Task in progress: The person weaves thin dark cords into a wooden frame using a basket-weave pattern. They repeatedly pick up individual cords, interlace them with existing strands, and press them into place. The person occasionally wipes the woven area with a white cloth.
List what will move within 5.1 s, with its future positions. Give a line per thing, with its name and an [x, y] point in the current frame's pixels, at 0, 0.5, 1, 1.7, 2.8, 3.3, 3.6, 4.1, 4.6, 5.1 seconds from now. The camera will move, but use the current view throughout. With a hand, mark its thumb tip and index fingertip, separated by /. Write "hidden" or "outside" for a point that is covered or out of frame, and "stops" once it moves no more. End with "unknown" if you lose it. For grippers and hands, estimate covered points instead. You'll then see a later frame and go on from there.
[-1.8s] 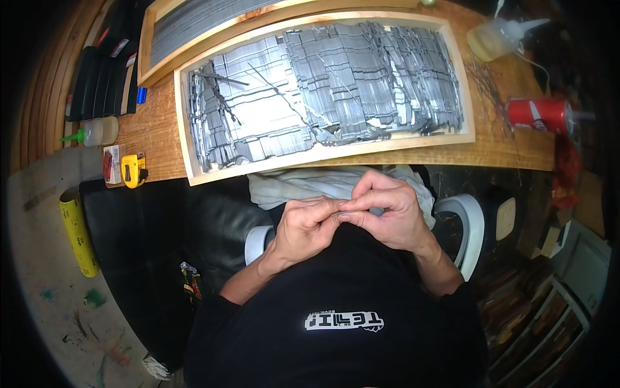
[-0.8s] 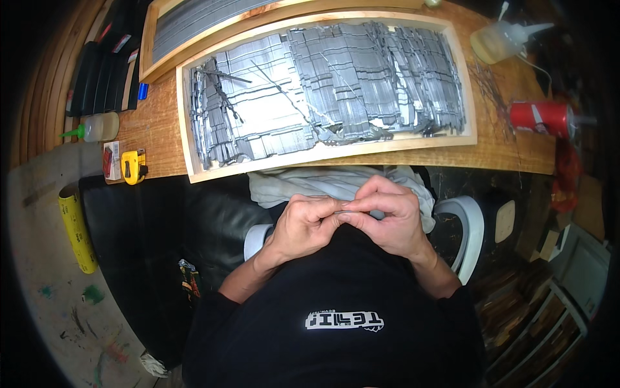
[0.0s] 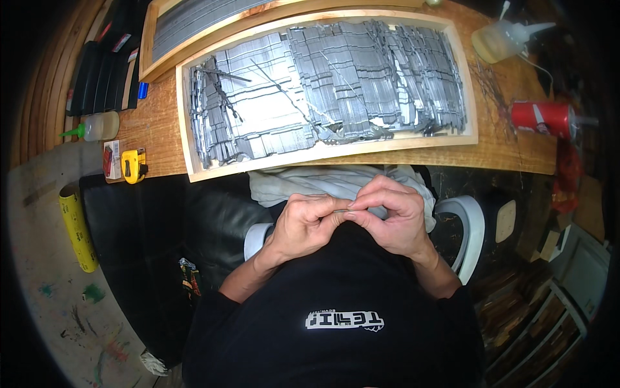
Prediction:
flat bundle of thin gray strips: [344, 210] [346, 209] [347, 199] [425, 183] [353, 208] [360, 207] [361, 214] [352, 194] [353, 202] [341, 199]
left hand: [349, 215]/[352, 204] [352, 213]/[357, 202] [349, 202]/[354, 192] [425, 181]/[441, 168] [363, 210]/[365, 203] [365, 215]/[369, 204] [369, 201]/[373, 200] [358, 204]/[360, 196] [356, 209]/[360, 197] [357, 198]/[358, 194]
right hand: [349, 215]/[353, 206] [353, 212]/[357, 204] [455, 168]/[458, 170] [434, 185]/[443, 179] [357, 214]/[357, 203] [361, 212]/[363, 201] [361, 189]/[355, 187] [353, 200]/[354, 189] [358, 207]/[361, 196] [414, 181]/[413, 174]

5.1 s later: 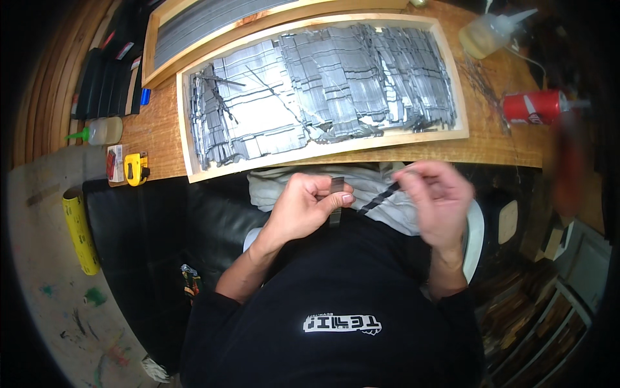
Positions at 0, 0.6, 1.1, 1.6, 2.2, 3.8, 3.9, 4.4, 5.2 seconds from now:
flat bundle of thin gray strips: [336, 200] [351, 210] [354, 205] [366, 205] [366, 200] [352, 217] stops
left hand: [351, 199]/[353, 195] [368, 209]/[371, 198] [356, 193]/[367, 187] [365, 188]/[386, 181] [374, 188]/[376, 182] [353, 219]/[360, 210] stops
right hand: [405, 177]/[404, 171] [351, 179]/[355, 170] [371, 257]/[370, 246] [368, 256]/[367, 245] [360, 252]/[363, 243] [365, 211]/[366, 202] [383, 206]/[375, 194] [347, 221]/[348, 209] [352, 217]/[354, 208]

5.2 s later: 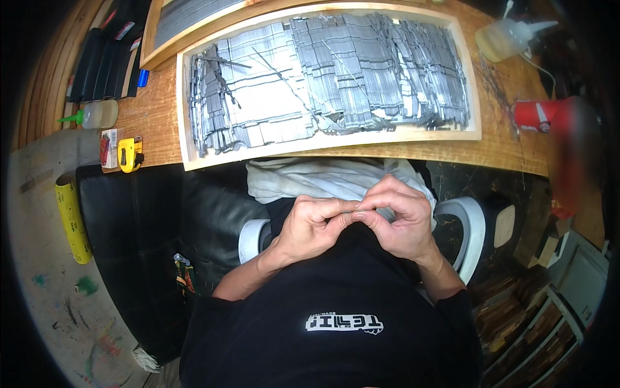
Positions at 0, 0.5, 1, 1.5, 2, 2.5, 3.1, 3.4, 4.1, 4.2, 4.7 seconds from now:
flat bundle of thin gray strips: [353, 210] [353, 208] [370, 194] [414, 157] [363, 203] [347, 200] [347, 206] [348, 202] [347, 204] stops
left hand: [357, 215]/[363, 204] [359, 212]/[365, 200] [378, 195]/[388, 182] [407, 164]/[421, 151] [370, 187]/[376, 188] [354, 208]/[356, 204] [352, 213]/[354, 206] [356, 207]/[358, 196] [356, 210]/[356, 203] stops
right hand: [357, 214]/[359, 205] [360, 208]/[363, 202] [532, 139]/[531, 136] [419, 170]/[425, 156] [369, 174]/[358, 173] [347, 205]/[348, 195] [347, 206]/[349, 196] [350, 208]/[350, 196] [349, 211]/[351, 201] stops

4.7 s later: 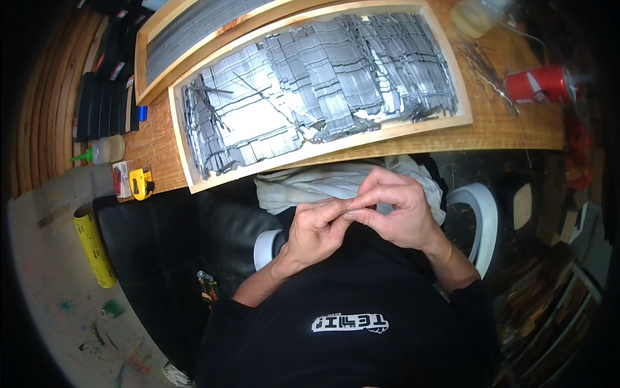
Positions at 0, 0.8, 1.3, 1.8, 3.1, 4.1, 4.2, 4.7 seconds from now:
flat bundle of thin gray strips: [347, 210] [349, 210] [351, 207] [351, 199] [371, 205] [406, 228] [397, 172] [386, 207]
left hand: [355, 212]/[357, 203] [355, 212]/[358, 203] [358, 211]/[359, 200] [354, 202]/[359, 190] [380, 188]/[385, 189] [379, 204]/[374, 161] [369, 187]/[373, 167] [393, 182]/[396, 171]
right hand: [349, 216]/[350, 205] [350, 215]/[357, 206] [355, 209]/[358, 202] [420, 174]/[422, 173] [373, 173]/[366, 178] [392, 212]/[413, 221] [388, 199]/[408, 207] [383, 237]/[404, 241]

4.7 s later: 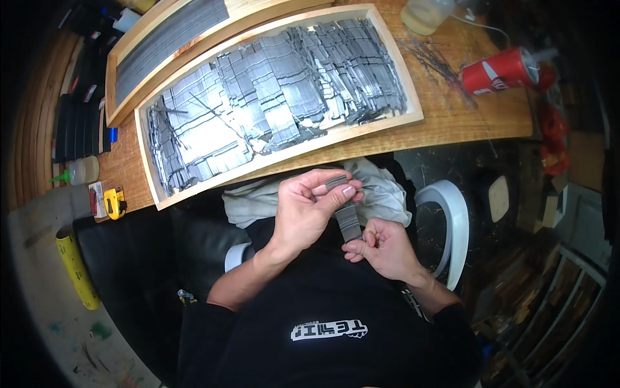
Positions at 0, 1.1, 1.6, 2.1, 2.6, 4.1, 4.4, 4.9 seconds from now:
flat bundle of thin gray strips: [346, 211] [344, 226] [328, 209] [312, 198] outside hidden hidden hidden
left hand: [348, 187]/[351, 176] [354, 215]/[359, 215] [334, 189]/[342, 189] [334, 208]/[338, 190] [200, 42]/[180, 25] [169, 74]/[139, 61] [167, 76]/[137, 62] [144, 77]/[126, 64]
right hand: [348, 242]/[369, 244] [334, 189]/[333, 193] [326, 175]/[316, 177] [319, 204]/[310, 189] outside outside/[181, 7] outside [426, 77]/[428, 75]

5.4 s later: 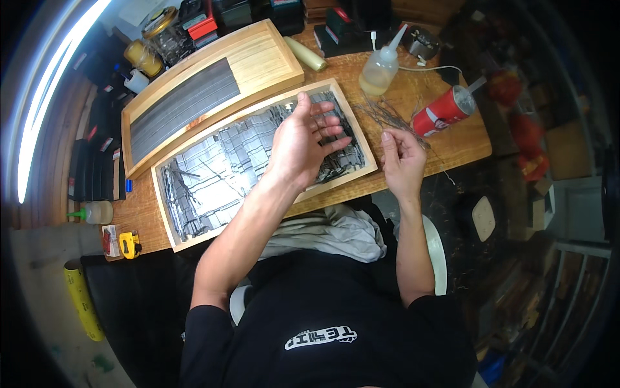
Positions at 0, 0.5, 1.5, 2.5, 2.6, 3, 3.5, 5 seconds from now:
narrow bundle of thin gray strips: hidden hidden [351, 132] [284, 161] [266, 174] [257, 183] [264, 186] [251, 187]
left hand: [299, 92]/[331, 109] [306, 85]/[339, 106] [330, 81]/[348, 102] [268, 141]/[283, 143] [249, 154]/[263, 154] [242, 169]/[254, 161] [245, 168]/[257, 161] [234, 172]/[243, 156]
right hand: [385, 134]/[383, 133] [379, 137]/[378, 136] [357, 149]/[368, 135] [319, 188]/[317, 173] [306, 200]/[301, 181] [293, 208]/[288, 194] [301, 202]/[296, 194] [299, 207]/[293, 198]

